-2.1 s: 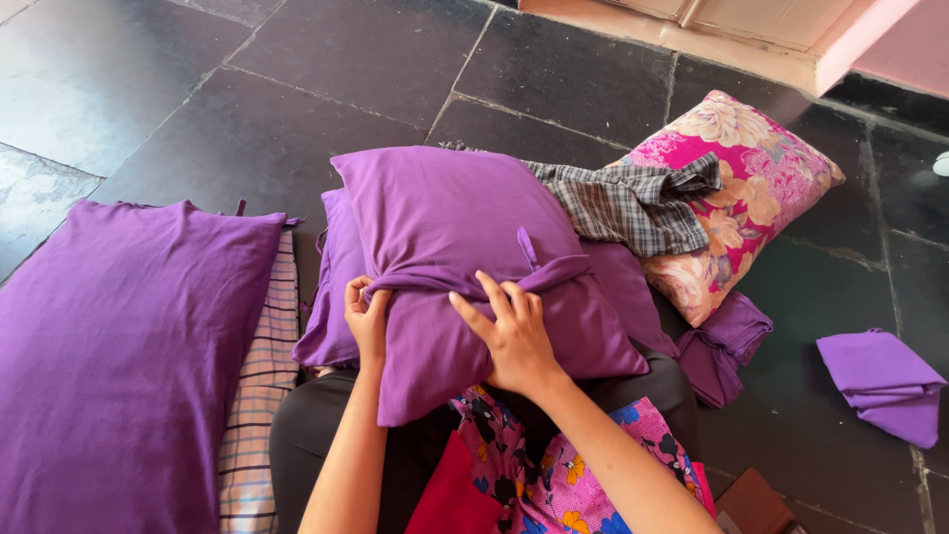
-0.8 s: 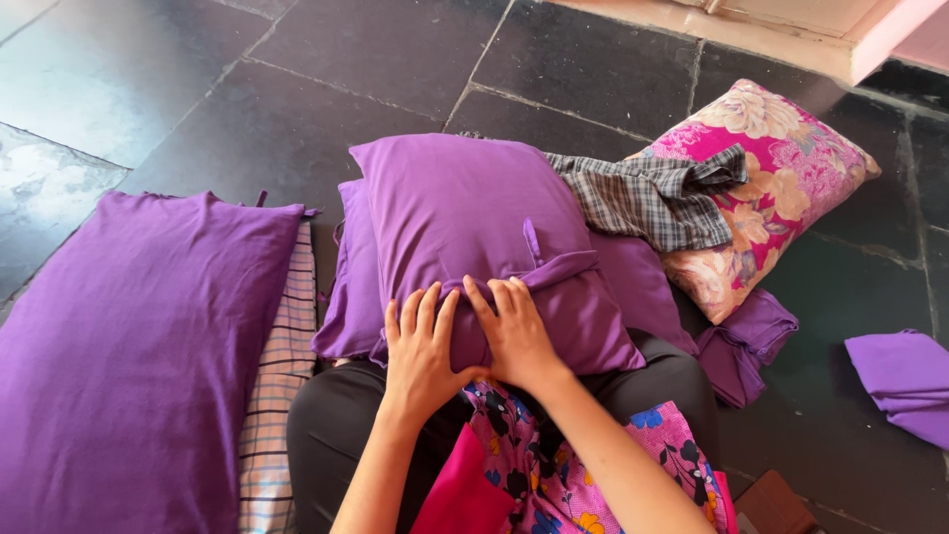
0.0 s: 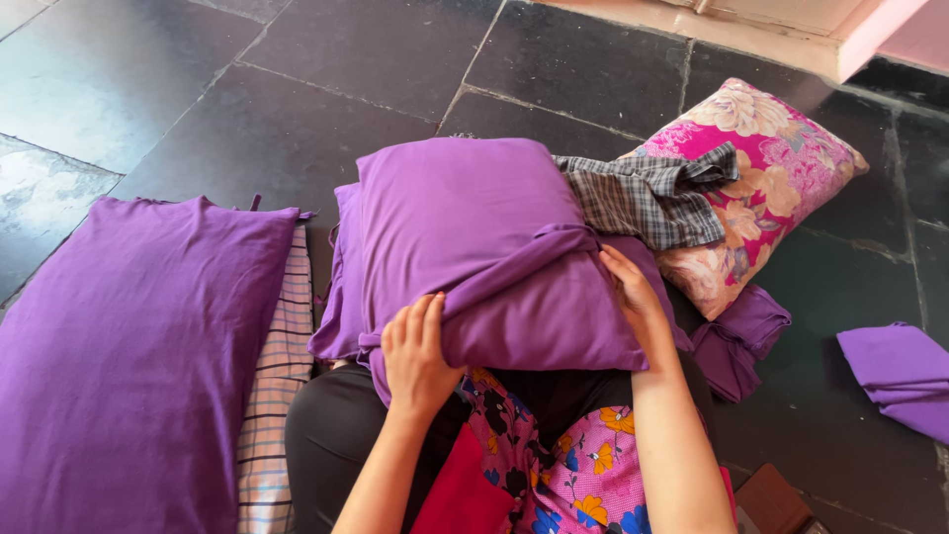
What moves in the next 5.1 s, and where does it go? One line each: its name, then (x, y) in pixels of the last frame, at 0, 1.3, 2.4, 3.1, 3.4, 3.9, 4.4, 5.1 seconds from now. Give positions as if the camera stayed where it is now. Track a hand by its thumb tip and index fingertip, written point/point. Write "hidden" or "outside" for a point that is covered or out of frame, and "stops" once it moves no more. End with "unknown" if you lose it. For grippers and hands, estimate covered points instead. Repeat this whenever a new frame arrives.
pillow in purple pillowcase: (486, 260) (481, 262) (481, 262) (480, 257) (479, 272) (478, 275) (567, 244) (574, 316)
left hand: (462, 364)/(439, 296) (435, 319)/(432, 266) (374, 348)/(378, 333) (367, 349)/(354, 353) (433, 437)/(420, 462) (407, 342)/(336, 322) (460, 363)/(442, 307) (430, 346)/(411, 335)
right hand: (603, 256)/(600, 245) (585, 306)/(590, 318) (592, 378)/(604, 387) (495, 371)/(511, 332) (549, 282)/(591, 256) (560, 285)/(559, 276) (568, 235)/(609, 166) (514, 275)/(534, 239)

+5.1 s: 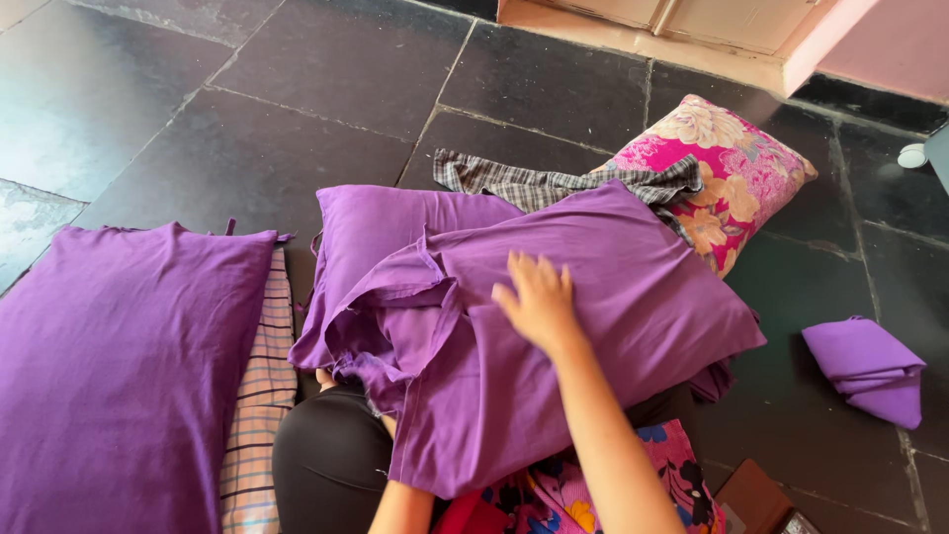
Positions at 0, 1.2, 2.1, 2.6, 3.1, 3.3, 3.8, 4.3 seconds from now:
pillow in purple pillowcase: (556, 326) (546, 324) (509, 318) (498, 362) (514, 393) (512, 401) (529, 399) (516, 398)
left hand: (412, 364)/(392, 353) (375, 436)/(366, 443) (215, 385)/(210, 392) (228, 480)/(220, 453) (374, 502)/(390, 462) (374, 528)/(394, 481) (530, 374)/(524, 324) (410, 294)/(391, 280)
right hand: (495, 287)/(513, 251) (427, 493)/(413, 435) (738, 247)/(735, 268) (723, 368)/(719, 398) (838, 378)/(854, 401) (714, 331)/(729, 321) (475, 489)/(459, 427) (665, 320)/(676, 297)

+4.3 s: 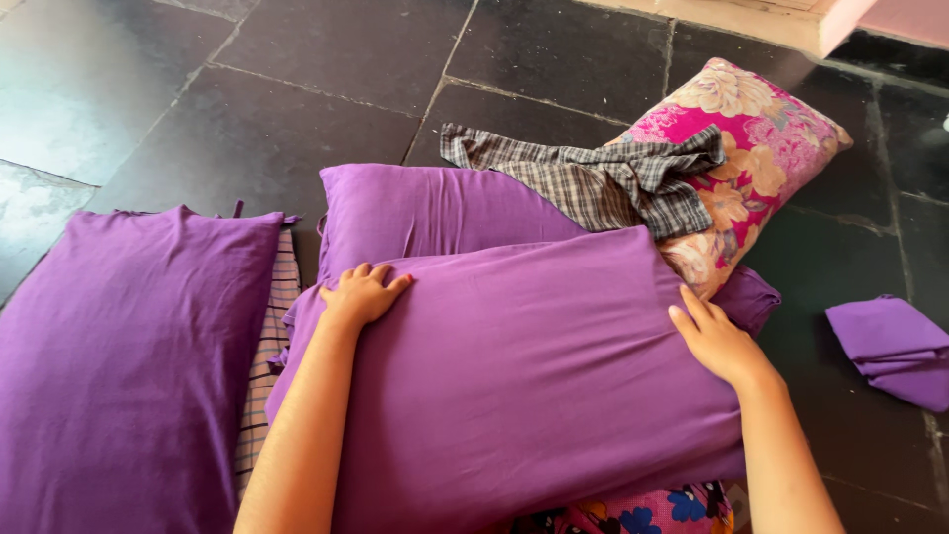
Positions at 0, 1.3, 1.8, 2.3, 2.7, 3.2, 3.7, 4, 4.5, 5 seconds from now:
pillow in purple pillowcase: (519, 386) (516, 402) (504, 400) (511, 397) (496, 395) (502, 404) (508, 414) (560, 427) (557, 435) (547, 436)
left hand: (412, 282)/(394, 267) (542, 287)/(502, 274) (574, 359)/(588, 310) (621, 378)/(645, 339) (628, 305)/(610, 277) (474, 331)/(459, 286) (303, 432)/(271, 427) (305, 447)/(283, 439) (319, 483)/(301, 496) (284, 511)/(270, 526)
right hand: (673, 308)/(685, 283) (771, 426)/(787, 414) (636, 418)/(643, 369) (643, 458)/(633, 428) (697, 397)/(699, 365) (728, 397)/(731, 375) (732, 399)/(723, 384) (852, 466)/(854, 423) (565, 422)/(538, 373) (400, 321)/(418, 300)

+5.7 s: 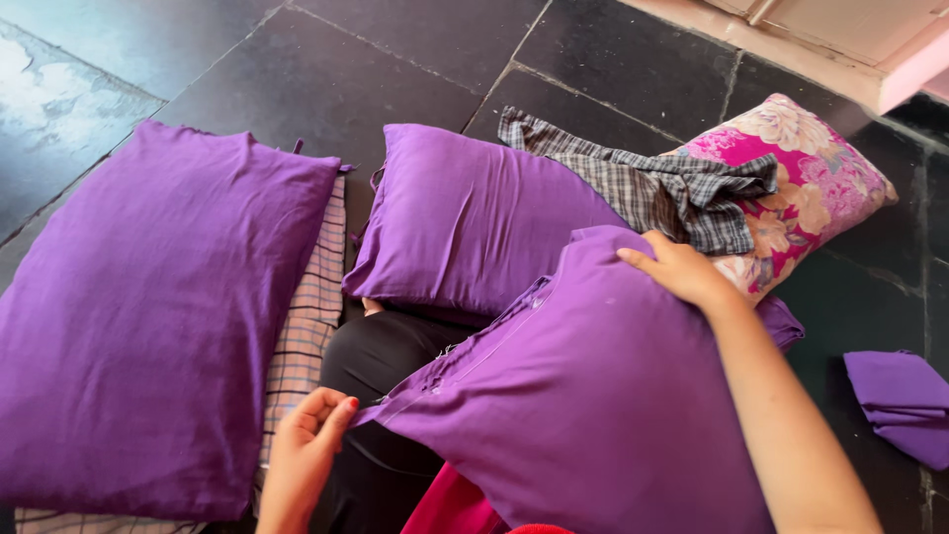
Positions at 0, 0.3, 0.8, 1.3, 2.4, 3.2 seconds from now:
pillow in purple pillowcase: (608, 408) (600, 412) (594, 407) (600, 421) (597, 393) (617, 314)
left hand: (351, 402)/(354, 413) (251, 409)/(260, 413) (319, 390)/(311, 366) (422, 341)/(474, 357) (403, 345)/(414, 340) (374, 388)/(382, 386)
right hand: (623, 256)/(639, 248) (507, 283)/(525, 274) (490, 267)/(483, 271) (566, 258)/(568, 270) (640, 267)/(654, 237) (785, 180)/(808, 190)

